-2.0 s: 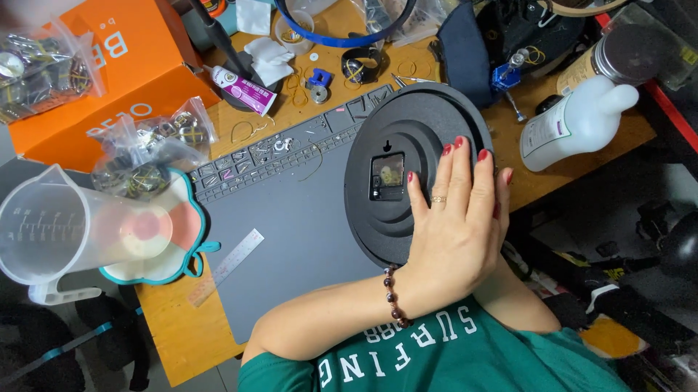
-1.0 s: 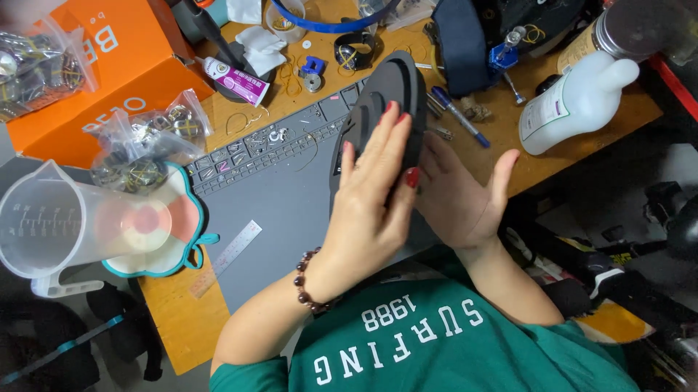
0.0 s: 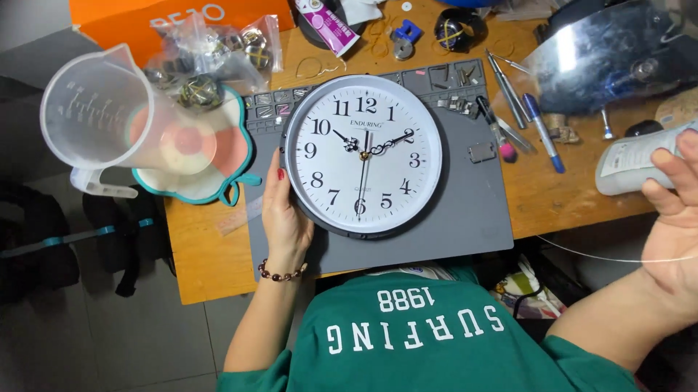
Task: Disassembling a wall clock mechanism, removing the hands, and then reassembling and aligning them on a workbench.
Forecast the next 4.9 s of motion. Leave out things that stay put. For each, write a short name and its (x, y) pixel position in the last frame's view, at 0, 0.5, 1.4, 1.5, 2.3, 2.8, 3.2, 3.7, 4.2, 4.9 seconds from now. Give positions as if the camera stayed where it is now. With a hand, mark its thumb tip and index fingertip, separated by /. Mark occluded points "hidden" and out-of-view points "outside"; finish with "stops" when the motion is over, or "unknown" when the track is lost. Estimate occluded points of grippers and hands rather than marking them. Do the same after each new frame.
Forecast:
round wall clock with white dial: (364, 156) (369, 159) (369, 159) (369, 159) (369, 159) (369, 159) (369, 159) (366, 151) (383, 137) (371, 142)
clear round glass clock cover: (616, 147) (523, 113) (439, 81) (488, 28) outside outside outside hidden hidden hidden
long ornate clock minute hand: (388, 144) (390, 128) stops
left hand: (289, 171)/(276, 152) (310, 179)/(334, 147) (307, 123)/(332, 96) (292, 122)/(311, 93) (271, 126)/(279, 104) (274, 124)/(280, 107) (275, 120)/(279, 105) (297, 120)/(294, 102) (307, 126)/(297, 105) (294, 131)/(296, 116)
right hand: outside (568, 158)/(584, 81) (522, 85)/(502, 65) (555, 44)/(538, 22) outside outside outside (454, 128)/(450, 109) (450, 147)/(463, 125) (380, 176)/(391, 171)

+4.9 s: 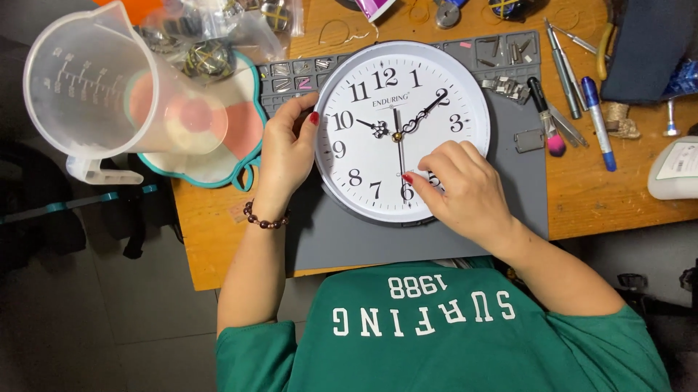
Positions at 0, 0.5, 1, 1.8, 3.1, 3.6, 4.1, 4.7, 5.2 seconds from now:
thin clock second hand: (401, 169) (418, 150) (415, 147) hidden (423, 157) stops
metal watch band: (506, 88) (506, 88) (506, 88) (506, 88) (506, 88) (540, 59) (542, 47) (544, 33) (544, 33)
right hand: (410, 174)/(423, 169) (407, 151)/(418, 147) (396, 139)/(395, 135) (397, 133)/(396, 136) (523, 59)/(517, 51) (557, 35)/(559, 20) (525, 28)/(509, 28) (392, 131)/(393, 136) (393, 133)/(391, 138)

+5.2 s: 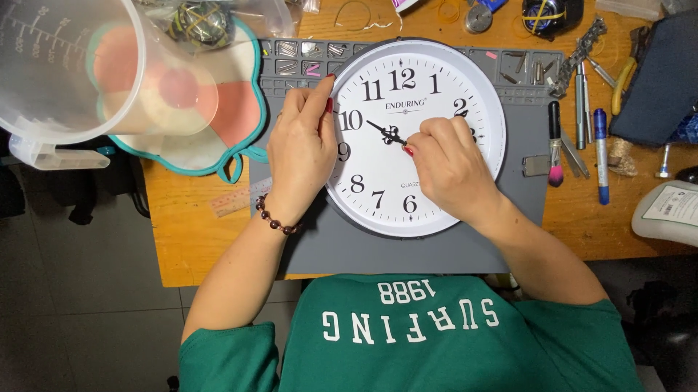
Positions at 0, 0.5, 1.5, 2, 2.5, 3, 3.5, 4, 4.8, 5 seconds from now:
round wall clock with white dial: (413, 137) (416, 137) (420, 153) (418, 152) (416, 155) (418, 158) (405, 160) (381, 159) (386, 157) (388, 156)
yellow-handled pliers: (626, 76) (626, 76) hidden hidden (689, 84) (567, 143) (456, 142) (423, 152) stops
left hand: (321, 111)/(331, 82) (324, 109)/(334, 82) (335, 117)/(344, 90) (333, 118)/(339, 91) (333, 119)/(335, 90) (333, 116)/(334, 86) (329, 120)/(326, 91) (325, 122)/(320, 96) (323, 128)/(328, 100) (324, 129)/(329, 100)
right hand: (416, 143)/(413, 147) (418, 143)/(414, 147) (619, 56)/(646, 67) (645, 64)/(649, 72) outside (586, 121)/(603, 175) (444, 168)/(482, 167) (421, 169)/(443, 153) stops

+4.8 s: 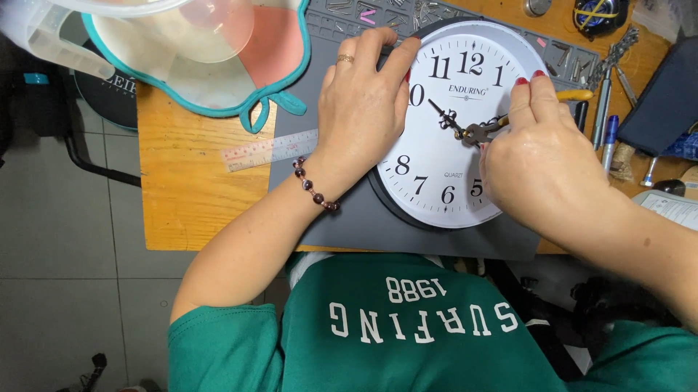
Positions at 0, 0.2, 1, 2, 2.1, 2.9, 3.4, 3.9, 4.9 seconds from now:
round wall clock with white dial: (462, 123) (463, 123) (458, 123) (480, 126) (478, 129) (479, 127) (460, 114) (482, 136) (491, 132)
thin clock second hand: hidden hidden hidden (592, 167) (603, 162) (620, 119) stops
yellow-handled pliers: (502, 124) (500, 124) (492, 125) (577, 134) (572, 131) (601, 99) (653, 77) (646, 99) (646, 99)
small brush with pink bristles: (607, 130) (607, 130) (607, 130) (607, 130) (607, 130) (607, 130) (607, 130) (627, 114) (626, 132)
left hand: (393, 81)/(411, 47) (392, 82)/(411, 47) (374, 98)/(406, 37) (404, 83)/(431, 32) (405, 82)/(432, 30) (405, 80)/(437, 27) (392, 60)/(419, 5) (415, 86)/(432, 40) (426, 69)/(430, 29)
right hand: (493, 147)/(513, 127) (487, 145)/(514, 127) (481, 136)/(507, 154) (620, 131)/(646, 176) (615, 129)/(648, 174) (651, 105)/(638, 129) (643, 100)/(654, 108) (607, 122)/(610, 124) (563, 119)/(575, 113)

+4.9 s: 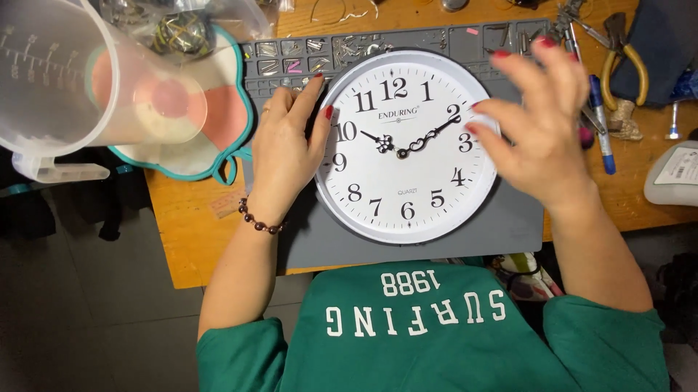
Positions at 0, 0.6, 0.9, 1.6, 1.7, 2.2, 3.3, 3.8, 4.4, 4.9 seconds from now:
long ornate clock minute hand: (430, 135) (416, 141) (399, 152) (519, 121) (522, 113) (514, 117) stops
short ornate clock hour hand: (384, 143) (384, 143) (384, 143) (384, 143) (384, 143) (384, 143) (380, 145) (379, 148) (442, 117) (499, 89)
left hand: (324, 112)/(318, 81) (327, 111)/(329, 84) (319, 113)/(328, 85) (324, 111)/(333, 81) (322, 113)/(332, 81) (322, 112)/(329, 83) (320, 114)/(324, 85) (319, 115)/(325, 85) (315, 115)/(324, 87) (319, 113)/(330, 86)
right hand: (467, 119)/(475, 112) (400, 150)/(400, 154) (406, 143)/(406, 153) (537, 85)/(532, 90) (536, 83)/(529, 90) (537, 56)/(535, 59) (393, 155)/(400, 152) (395, 154)/(401, 154) (418, 140)/(417, 146) (528, 91)/(517, 99)

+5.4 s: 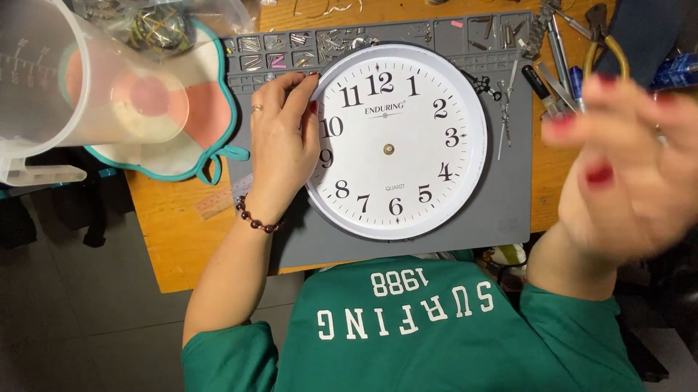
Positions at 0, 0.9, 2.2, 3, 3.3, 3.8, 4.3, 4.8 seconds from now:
yellow-handled pliers: (603, 46) (603, 46) (604, 46) (397, 134) (392, 133) (396, 142) stops
left hand: (306, 109)/(315, 81) (308, 110)/(316, 81) (350, 128)/(357, 108) (371, 130)/(382, 123) (368, 134)/(373, 131) (378, 145)/(379, 139) (374, 140)/(378, 134) (373, 139)/(379, 130)
right hand: (593, 174)/(636, 125) (614, 359)/(597, 354) (626, 34)/(625, 12) (432, 130)/(426, 126) (430, 124)/(424, 128) (429, 137)/(423, 142) (423, 141)/(417, 147) (424, 145)/(418, 151)

